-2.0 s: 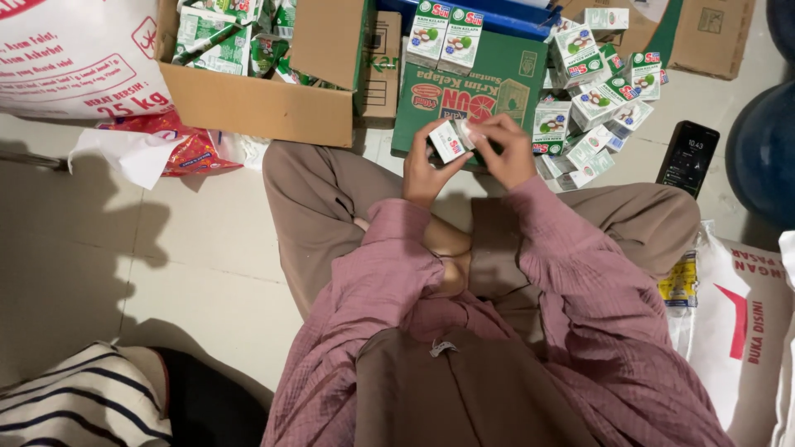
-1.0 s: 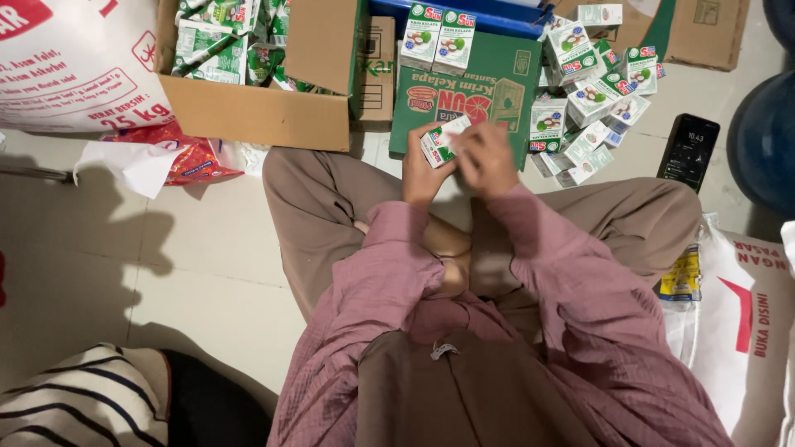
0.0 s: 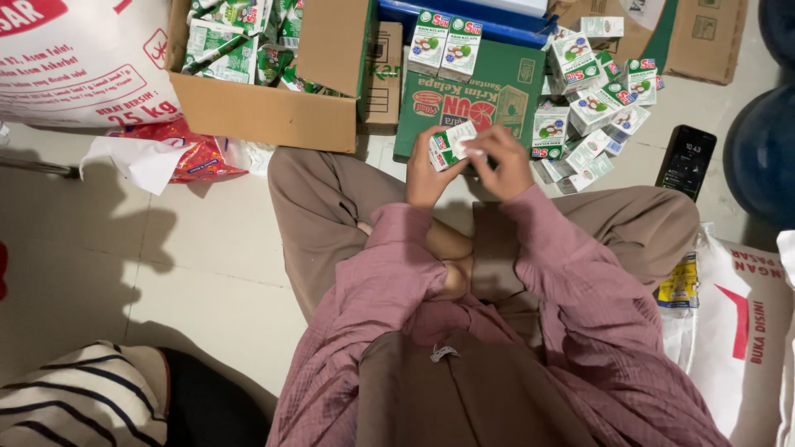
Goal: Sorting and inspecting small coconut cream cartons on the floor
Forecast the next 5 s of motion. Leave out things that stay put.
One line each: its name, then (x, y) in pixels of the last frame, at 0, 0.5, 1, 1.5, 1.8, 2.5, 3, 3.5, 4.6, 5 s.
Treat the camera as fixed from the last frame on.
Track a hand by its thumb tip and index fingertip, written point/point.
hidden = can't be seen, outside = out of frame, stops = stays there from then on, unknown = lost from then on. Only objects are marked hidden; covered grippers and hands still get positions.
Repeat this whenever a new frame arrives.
crumpled white tissue: (470, 149) (479, 157) (476, 139) (481, 142) (446, 161) (461, 136) (500, 126) (483, 145) (455, 150) (442, 142)
right hand: (468, 150)/(464, 145) (479, 154)/(475, 156) (479, 142)/(473, 144) (470, 141)/(468, 134) (444, 164)/(441, 157) (460, 147)/(461, 146) (488, 125)/(487, 118) (473, 142)/(472, 136) (455, 147)/(449, 134) (449, 153)/(442, 137)

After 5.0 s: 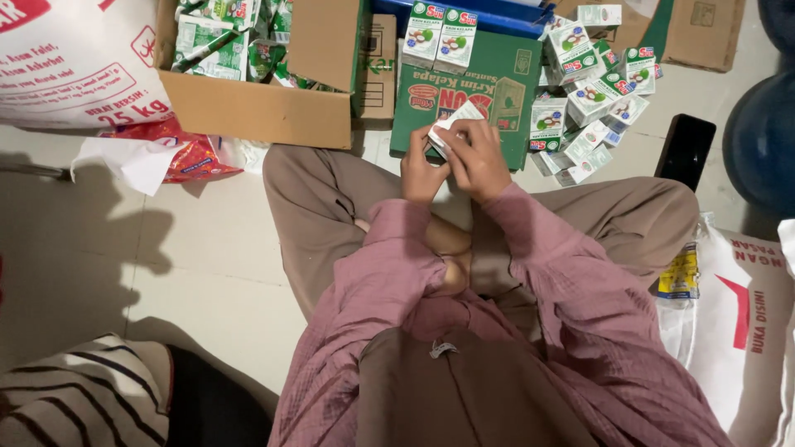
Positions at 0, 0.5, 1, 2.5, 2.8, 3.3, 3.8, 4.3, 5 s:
small coconut cream carton: (456, 129) (459, 126) (458, 130) (465, 133) stops
crumpled white tissue: (439, 137) (439, 133) (476, 118) (480, 132) (494, 118) (490, 116) (497, 108) (493, 111) (489, 115)
left hand: (463, 154)/(437, 127) (457, 155)/(435, 129) (467, 153)/(441, 125) (467, 156)/(455, 127) (467, 153)/(455, 126) (470, 152)/(457, 125) (468, 154)/(466, 138) stops
right hand: (447, 147)/(439, 131) (437, 161)/(434, 139) (478, 125)/(475, 116) (480, 129)/(471, 130) (495, 116)/(488, 118) (495, 115)/(487, 114) (502, 109)/(496, 108) (470, 134)/(464, 131) (488, 118)/(484, 118)

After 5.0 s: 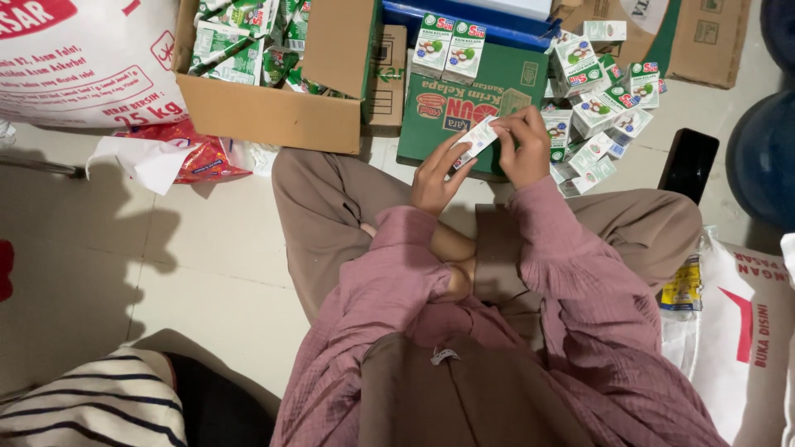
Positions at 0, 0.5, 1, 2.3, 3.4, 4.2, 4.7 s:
small coconut cream carton: (475, 142) (471, 141) (474, 139) (462, 151) (461, 148) stops
crumpled white tissue: (494, 124) hidden hidden (468, 152) (469, 136) (463, 145) (468, 153)
left hand: (473, 161)/(471, 146) (472, 162)/(468, 151) (471, 161)/(467, 148) (469, 160)/(455, 148) (465, 160)/(461, 129) (458, 158)/(453, 131) (462, 157)/(453, 130)
right hand: (494, 126)/(490, 126) (485, 131)/(481, 134) (473, 143)/(469, 142) (479, 156)/(463, 161) (482, 144)/(462, 141) (472, 149)/(460, 142) (476, 154)/(456, 156)

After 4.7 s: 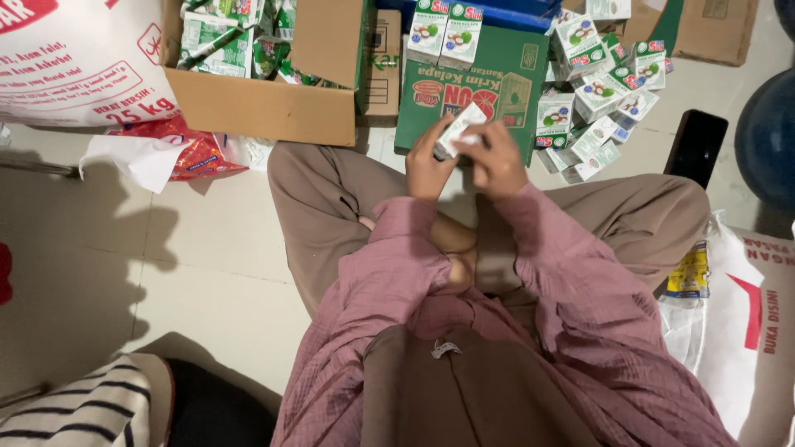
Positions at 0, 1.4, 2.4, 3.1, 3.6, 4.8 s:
small coconut cream carton: (460, 130) (457, 132) (458, 134) (455, 134) (462, 137) (490, 131)
crumpled white tissue: (467, 142) hidden (449, 156) (472, 124) (482, 123) (508, 110)
left hand: (461, 146)/(452, 118) (466, 144)/(449, 120) (456, 148)/(450, 126) (464, 147)/(452, 124) (467, 147)/(454, 124) (499, 170)/(500, 142)
right hand: (475, 143)/(454, 145) (473, 127)/(465, 126) (458, 149)/(444, 153) (470, 133)/(458, 138) (479, 127)/(467, 128) (509, 111)/(510, 101)

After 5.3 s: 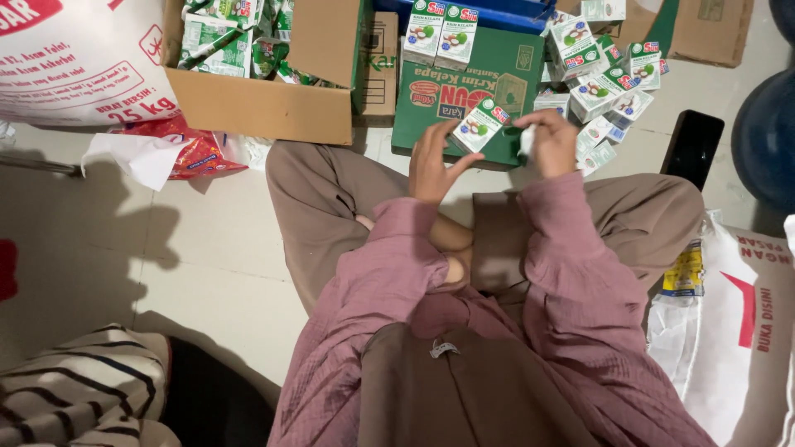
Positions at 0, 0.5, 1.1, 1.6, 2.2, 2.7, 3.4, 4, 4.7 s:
small coconut cream carton: (478, 125) (504, 85) (489, 40) (491, 29) stops
crumpled white tissue: (527, 140) hidden hidden hidden hidden hidden hidden (523, 111) (481, 106)
small coconut cream carton: (575, 45) (575, 45) (575, 45) (575, 45) (575, 45) (575, 45) (575, 61) (469, 109) (468, 103)
left hand: (482, 161)/(456, 120) (458, 130)/(453, 105) (443, 72)/(428, 31) (440, 77)/(443, 34) (456, 90)/(455, 60) (462, 101)/(461, 62) (464, 99)/(454, 72) (473, 142)/(453, 95) (470, 127)/(462, 125)
right hand: (533, 127)/(515, 120) (491, 114)/(504, 77) (480, 76)/(489, 36) (482, 66)/(488, 28) (519, 66)/(555, 20) (479, 69)/(501, 60) (556, 75)/(590, 56) (529, 91)/(535, 62) (481, 112)/(492, 89)

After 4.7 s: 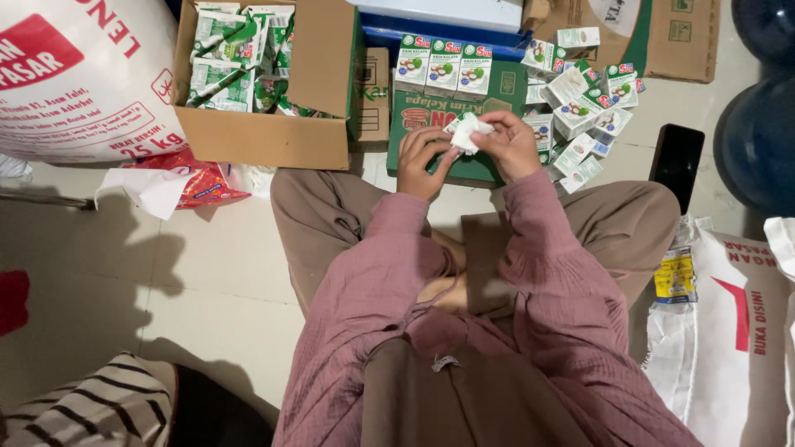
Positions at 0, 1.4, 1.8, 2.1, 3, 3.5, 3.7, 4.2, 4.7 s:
crumpled white tissue: (470, 133) (469, 137) (463, 151) (494, 127) (471, 131) (473, 126) (453, 155) (487, 121) (491, 127)
left hand: (460, 153)/(453, 151) (452, 149)/(452, 146) (445, 158)/(443, 155) (375, 148)/(379, 141) (463, 162)/(438, 129) stops
right hand: (470, 138)/(480, 117) (457, 146)/(468, 129) (444, 150)/(457, 147) (473, 125)/(487, 124) (477, 145)/(468, 129) (480, 135)/(467, 130) (468, 153)/(454, 150) (488, 128)/(486, 120) (488, 132)/(491, 125)

